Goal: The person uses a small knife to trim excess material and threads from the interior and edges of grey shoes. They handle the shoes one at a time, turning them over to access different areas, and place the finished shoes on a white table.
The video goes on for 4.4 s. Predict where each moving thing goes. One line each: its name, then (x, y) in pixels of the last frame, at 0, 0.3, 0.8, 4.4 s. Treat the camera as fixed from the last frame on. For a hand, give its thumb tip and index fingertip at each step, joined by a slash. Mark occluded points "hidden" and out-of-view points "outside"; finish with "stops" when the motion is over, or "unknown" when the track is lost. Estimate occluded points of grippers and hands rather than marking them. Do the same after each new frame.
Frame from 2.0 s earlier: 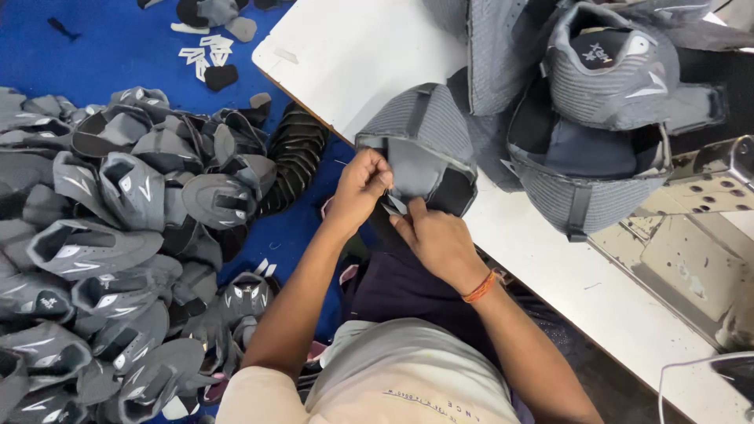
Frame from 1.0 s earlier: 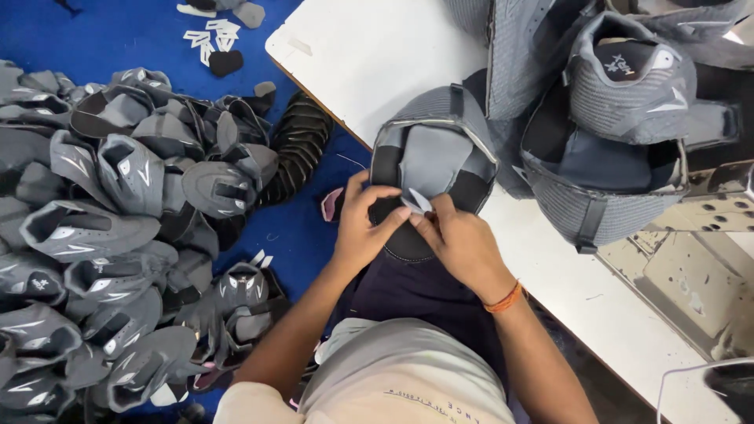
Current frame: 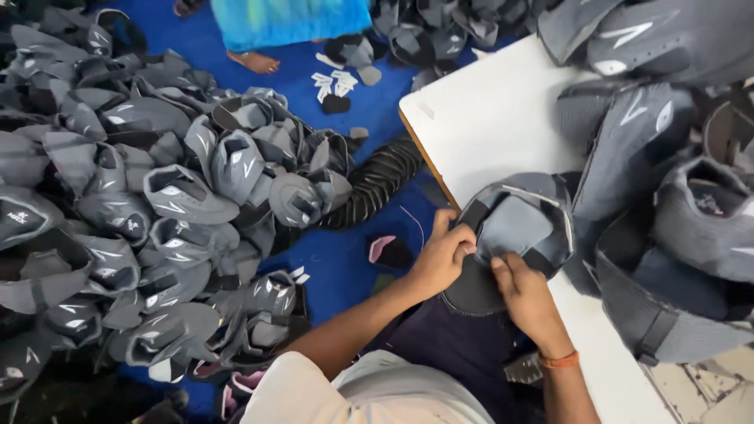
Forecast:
grey shoe upper: (509, 241) (501, 238) (482, 237) (477, 223)
red-handled thread snips: (497, 258) (524, 247) (496, 244) (503, 232)
left hand: (468, 244)/(471, 240) (440, 204)/(439, 207) (362, 332)/(352, 326) unknown
right hand: (496, 262)/(500, 266) (522, 250)/(516, 259) (501, 252)/(499, 263) (507, 237)/(508, 242)

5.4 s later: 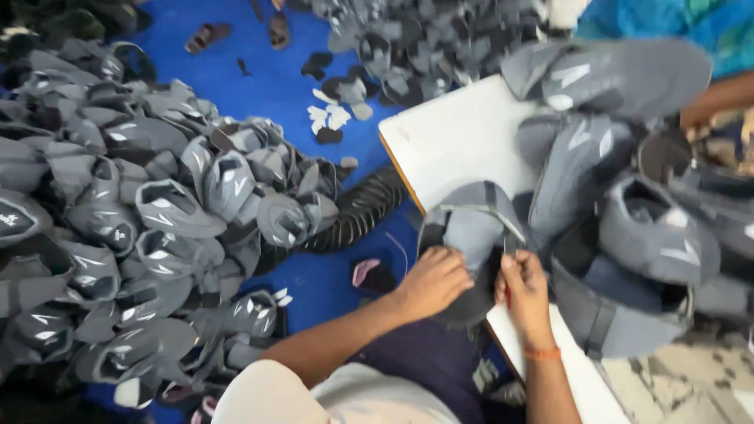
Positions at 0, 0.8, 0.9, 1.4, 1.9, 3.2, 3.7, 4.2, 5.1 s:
grey shoe upper: (469, 250) (465, 244) (463, 244) (463, 245) (468, 246) (454, 234) (459, 238) (460, 241) (426, 310)
red-handled thread snips: (510, 251) (507, 249) (505, 251) (504, 250) (508, 249) (521, 271) (536, 273) (531, 272) (523, 264)
left hand: (468, 284)/(462, 280) (448, 257)/(447, 246) (444, 268)/(448, 264) (445, 273)/(449, 266) (448, 258)/(444, 227) (417, 219)/(415, 210) (428, 226)/(431, 215) (427, 229)/(428, 214) (442, 273)/(446, 258)
right hand: (507, 259)/(506, 261) (505, 257)/(504, 255) (506, 257)/(504, 257) (502, 257)/(500, 258) (503, 257)/(502, 257) (513, 277)/(504, 260) (525, 275)/(514, 266) (522, 274)/(512, 268) (511, 261)/(490, 268)

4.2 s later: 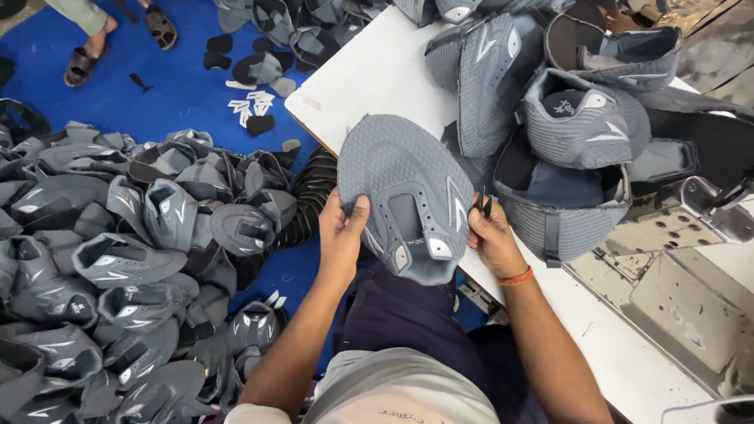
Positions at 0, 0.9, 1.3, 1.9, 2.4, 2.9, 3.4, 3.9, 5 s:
grey shoe upper: (404, 198) (381, 284) outside hidden hidden hidden hidden hidden hidden
grey shoe upper: (561, 200) (561, 200) (561, 200) (533, 197) (555, 233) (512, 240) (502, 242) (498, 254) (491, 270)
grey shoe upper: (584, 118) (584, 118) (584, 118) (584, 118) (584, 118) (584, 118) (584, 118) (564, 153) (507, 171)
red-handled thread snips: (483, 205) (475, 199) (465, 198) (497, 261) (524, 265) (550, 270) (545, 267) (545, 268) (541, 281)
left hand: (364, 198)/(363, 181) (385, 242)/(387, 225) outside (471, 210)/(490, 199) (502, 265)/(503, 238) (470, 267)/(482, 252) (488, 285)/(488, 263) (523, 225)/(535, 155) (457, 225)/(457, 170)
right hand: (475, 211)/(465, 207) (462, 200)/(446, 213) (457, 202)/(439, 213) (486, 255)/(464, 260) (549, 276)/(539, 269) (547, 263)/(534, 253) (536, 260)/(519, 253) (531, 262)/(522, 259) (523, 284)/(513, 265)

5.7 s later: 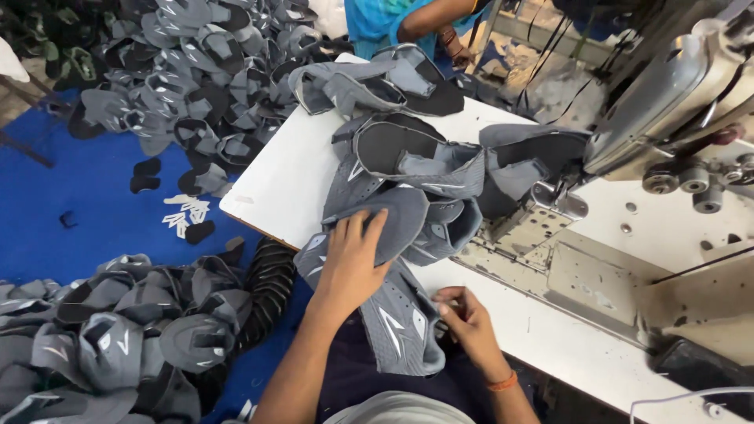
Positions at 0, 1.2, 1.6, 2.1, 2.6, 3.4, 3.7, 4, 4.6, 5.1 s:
grey shoe upper: (398, 320) (443, 304) (428, 322) (410, 320) (401, 302) (392, 304) stops
grey shoe upper: (363, 233) (383, 247) (387, 250) (370, 240) (340, 213) stops
red-handled thread snips: hidden (498, 280) (481, 295) (467, 305) (466, 311) (421, 309) (423, 307) (419, 302) (415, 305) (402, 299)
left hand: (391, 262)/(383, 210) (414, 286)/(414, 249) (403, 298)/(409, 271) (383, 289)/(397, 261) (388, 291)/(389, 280) (386, 282)/(398, 270) (394, 279)/(400, 272) (396, 284)/(402, 281) (370, 289)/(383, 272) (370, 284)/(377, 279)
right hand: (443, 307)/(442, 295) (464, 281)/(473, 270) (449, 299)/(458, 291) (438, 313)/(447, 307) (437, 319)/(447, 313) (419, 327)/(430, 298) (419, 323)/(437, 306) (417, 316)/(434, 304) (414, 317)/(430, 307) (399, 312)/(417, 301)

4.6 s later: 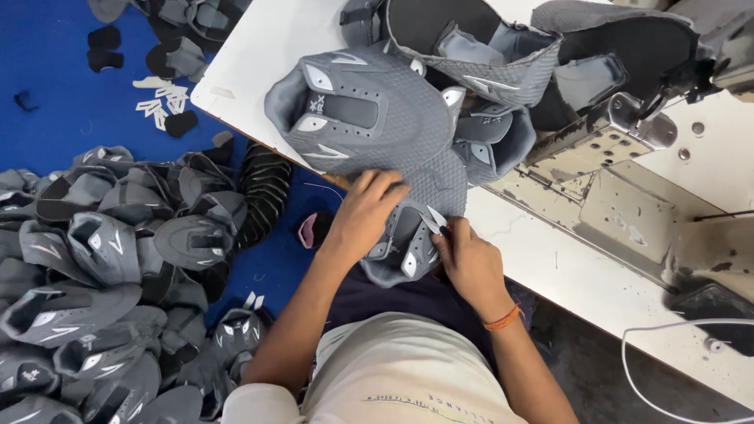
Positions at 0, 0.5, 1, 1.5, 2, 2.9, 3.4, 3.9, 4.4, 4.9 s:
grey shoe upper: (415, 220) (411, 222) (401, 228) (404, 235) (419, 216) (415, 225) (413, 225) (410, 232) stops
red-handled thread snips: (437, 224) (423, 217) (413, 218) (457, 216) (529, 212) (447, 236) (441, 236) (433, 241) (426, 228) (439, 230)
left hand: (389, 205)/(406, 187) (389, 199)/(397, 194) (386, 196)/(383, 192) (384, 228)/(368, 206) (455, 251)/(457, 246) (415, 220)/(422, 214) (416, 219)/(416, 222) (409, 196)/(411, 194) (396, 207)/(405, 205) (408, 205)/(407, 205)
right hand: (435, 236)/(453, 227) (418, 231)/(440, 220) (415, 229)/(429, 224) (453, 224)/(456, 219) (528, 215)/(520, 213) (443, 247)/(462, 237) (439, 249)/(458, 237) (431, 254)/(450, 248) (423, 245)/(443, 231) (434, 243)/(450, 233)

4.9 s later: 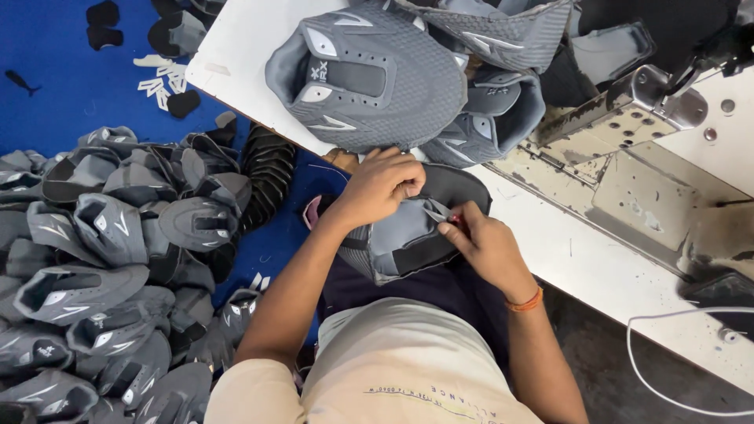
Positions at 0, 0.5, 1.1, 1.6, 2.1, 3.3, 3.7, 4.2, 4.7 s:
grey shoe upper: (412, 220) (412, 221) (419, 222) (423, 229) (434, 234) (526, 136) (518, 168) (484, 166) (465, 157)
red-handled thread snips: (443, 214) (431, 219) (452, 211) (439, 210) (397, 214) (595, 209) (589, 236) (574, 210) (535, 205)
left hand: (411, 189)/(410, 189) (416, 176)/(408, 171) (383, 206)/(371, 178) (376, 182)/(372, 186) (372, 191)/(368, 197) (465, 259)/(469, 243) (464, 236)/(463, 206) (413, 208)/(407, 218) (477, 224)/(480, 193)
right hand: (438, 228)/(454, 218) (433, 228)/(449, 225) (444, 223)/(458, 217) (434, 226)/(451, 216) (394, 228)/(416, 213) (548, 213)/(572, 188) (553, 233)/(557, 227) (542, 202)/(538, 190) (514, 199)/(505, 192)

